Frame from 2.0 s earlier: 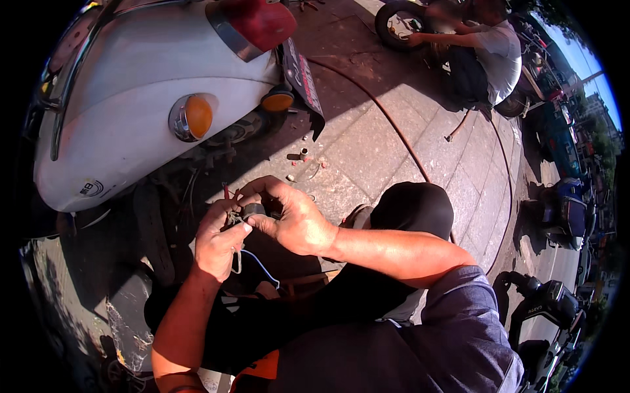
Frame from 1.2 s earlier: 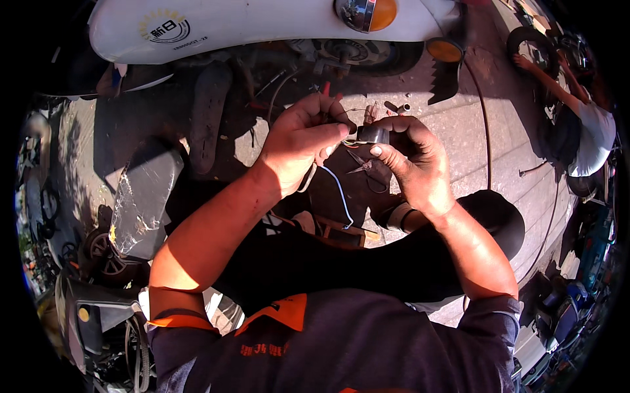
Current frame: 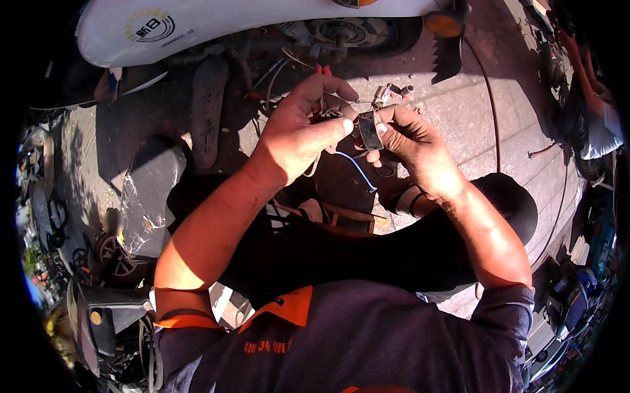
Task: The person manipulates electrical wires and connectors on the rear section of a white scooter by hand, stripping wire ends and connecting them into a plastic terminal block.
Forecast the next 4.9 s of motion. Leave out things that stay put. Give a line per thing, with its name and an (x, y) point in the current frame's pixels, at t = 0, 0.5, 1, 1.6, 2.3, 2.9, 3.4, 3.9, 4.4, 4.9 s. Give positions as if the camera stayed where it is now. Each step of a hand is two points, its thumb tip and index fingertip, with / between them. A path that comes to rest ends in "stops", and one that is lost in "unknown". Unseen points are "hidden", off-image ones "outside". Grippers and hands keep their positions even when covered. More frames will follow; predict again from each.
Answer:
black electrical tape roll: (370, 132) (374, 146) (374, 153) (365, 144) (369, 126) (361, 120) stops
wire bundle with connectors: (342, 123) (346, 125) (348, 132) (341, 126) (333, 118) (334, 123) (334, 121) (331, 125) stops
left hand: (348, 120)/(351, 96) (350, 138)/(353, 114) (348, 141)/(350, 122) (341, 129)/(339, 114) (336, 111)/(340, 101) (345, 119)/(342, 109) (340, 114)/(346, 105) stops
right hand: (379, 126)/(365, 128) (380, 139)/(366, 140) (378, 145)/(369, 150) (376, 143)/(373, 137) (363, 143)/(366, 145) (350, 142)/(353, 136) (351, 144)/(357, 133) stops

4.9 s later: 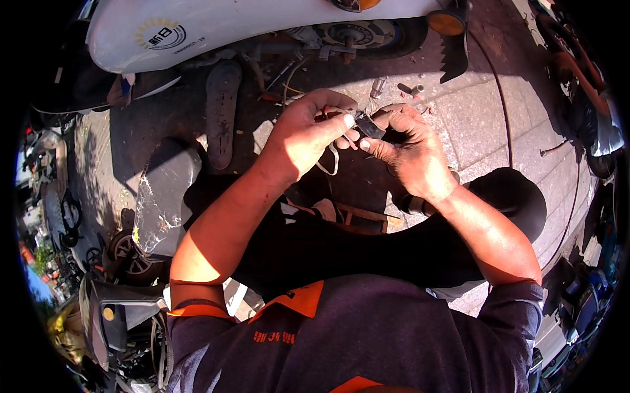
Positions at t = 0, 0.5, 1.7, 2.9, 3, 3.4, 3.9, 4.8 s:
black electrical tape roll: (368, 126) (367, 128) (373, 103) (374, 131) (376, 139) (381, 138) (378, 140) (388, 115)
wire bundle with connectors: (340, 128) (341, 129) (351, 122) (354, 138) (355, 141) (355, 142) (354, 134) (371, 141)
left hand: (348, 117)/(355, 109) (347, 122)/(349, 115) (348, 125)/(350, 126) (360, 117)/(354, 124) (362, 120)/(357, 130) (362, 122)/(367, 119) (358, 139)/(361, 124) (365, 131)/(368, 124)
right hand: (364, 147)/(368, 133) (361, 150)/(369, 136) (375, 125)/(387, 116) (386, 132)/(372, 109) (389, 144)/(372, 127) (388, 131)/(375, 118) (387, 130)/(381, 118) (388, 118)/(386, 119)

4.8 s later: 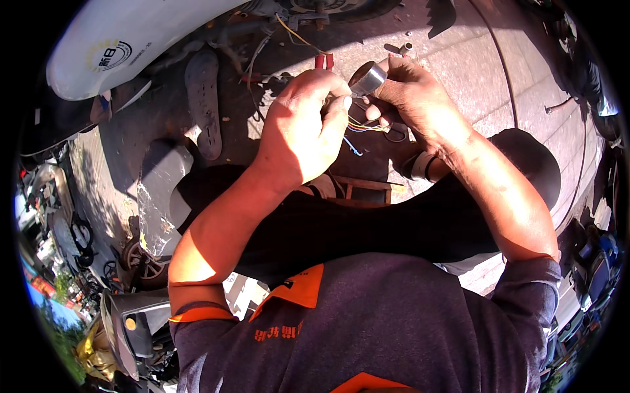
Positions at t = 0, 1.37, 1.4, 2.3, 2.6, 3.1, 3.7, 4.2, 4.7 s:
black electrical tape roll: (367, 79) (349, 109) (350, 109) (327, 81) (326, 78) (336, 85) (345, 108) (361, 83) (321, 80)
wire bundle with connectors: (351, 111) (332, 105) (331, 105) (335, 110) (331, 110) (335, 114) (331, 104) (340, 102) (343, 110)
left hand: (342, 100)/(343, 92) (328, 102)/(336, 79) (328, 103)/(336, 80) (330, 74)/(337, 72) (325, 78)/(333, 75) (333, 93)/(332, 69) (330, 111)/(345, 84) (353, 109)/(355, 65) (343, 100)/(326, 69)
right hand: (367, 82)/(366, 84) (361, 95)/(351, 89) (362, 93)/(352, 90) (354, 90)/(356, 93) (356, 92)/(359, 95) (353, 95)/(360, 84) (352, 88)/(355, 93) (355, 83)/(359, 90) (349, 87)/(349, 89)

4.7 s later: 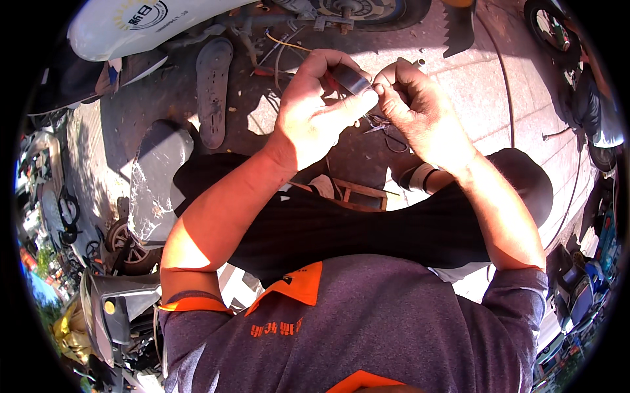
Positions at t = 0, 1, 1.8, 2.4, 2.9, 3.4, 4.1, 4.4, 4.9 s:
black electrical tape roll: (350, 80) (371, 78) (365, 106) (352, 100) (342, 83) (337, 87) (374, 99) (366, 122) (365, 115)
wire bundle with connectors: (366, 111) (354, 108) (348, 107) (351, 117) (348, 117) (346, 121) (350, 118) (350, 121) (348, 123)
left hand: (368, 101)/(356, 71) (360, 74)/(357, 64) (353, 120)/(360, 76) (354, 99)/(347, 85) (339, 80)/(344, 69) (337, 83)/(342, 82) (351, 111)/(355, 88) (359, 125)/(372, 108) (361, 112)/(361, 87)
right hand: (375, 91)/(374, 92) (377, 97)/(382, 81) (374, 98)/(381, 82) (376, 88)/(379, 82) (371, 94)/(378, 83) (365, 105)/(368, 91) (369, 106)/(380, 96) (370, 107)/(369, 99) (376, 96)/(374, 100)

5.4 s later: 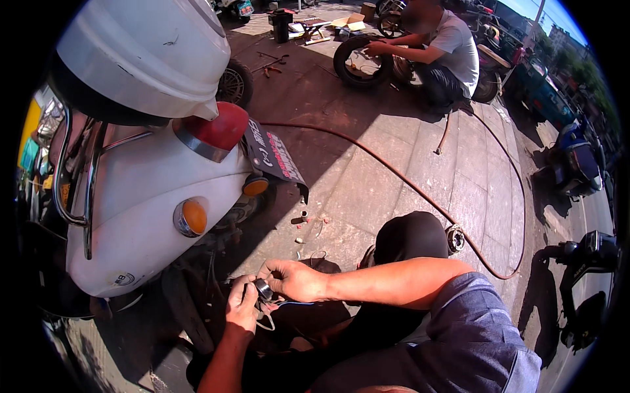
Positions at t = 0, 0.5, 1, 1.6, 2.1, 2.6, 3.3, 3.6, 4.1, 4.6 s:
black electrical tape roll: (263, 290) (261, 295) (249, 297) (250, 289) (258, 288) (266, 288) (270, 294) (255, 287) (259, 285) (265, 284)
wire bundle with connectors: (264, 308) (264, 309) (263, 309) (263, 314) (265, 307) (258, 300) (261, 310) (251, 306) (251, 294) (252, 289)
left hand: (251, 286)/(255, 279) (262, 290)/(257, 287) (245, 292)/(244, 287) (249, 282)/(263, 281) (252, 293)/(253, 280) (265, 294)/(254, 278) (259, 298)/(258, 281) (248, 293)/(245, 277) (254, 289)/(250, 278) (253, 288)/(250, 281)
right hand: (267, 283)/(264, 283) (266, 288)/(266, 287) (261, 291)/(261, 287) (265, 298)/(262, 287) (270, 293)/(269, 280) (269, 291)/(270, 280) (270, 284)/(265, 274) (275, 291)/(255, 283) stops

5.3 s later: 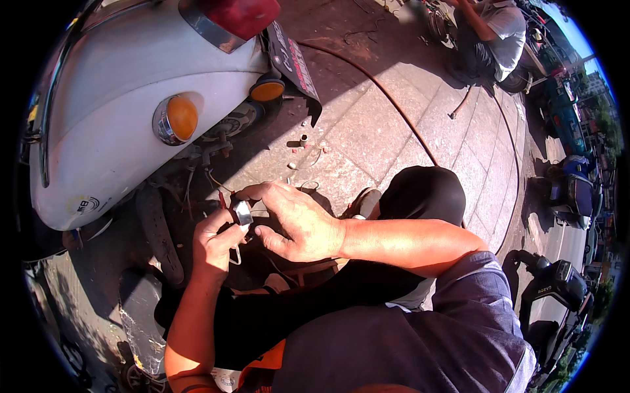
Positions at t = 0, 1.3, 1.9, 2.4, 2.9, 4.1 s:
black electrical tape roll: (242, 212) (254, 210) (260, 214) (239, 217) (242, 216) (261, 217)
wire bundle with connectors: (237, 234) (244, 228) (243, 222) (231, 239) (234, 233) (247, 232)
left hand: (242, 224)/(246, 220) (246, 225)/(241, 221) (247, 226)/(242, 220) (221, 213)/(225, 209) (229, 214)/(230, 210) (250, 221)/(247, 224)
right hand: (266, 225)/(245, 194) (261, 218)/(261, 202) (264, 220)/(266, 209) (253, 228)/(253, 216) (247, 233)/(252, 208) (262, 230)/(265, 210)

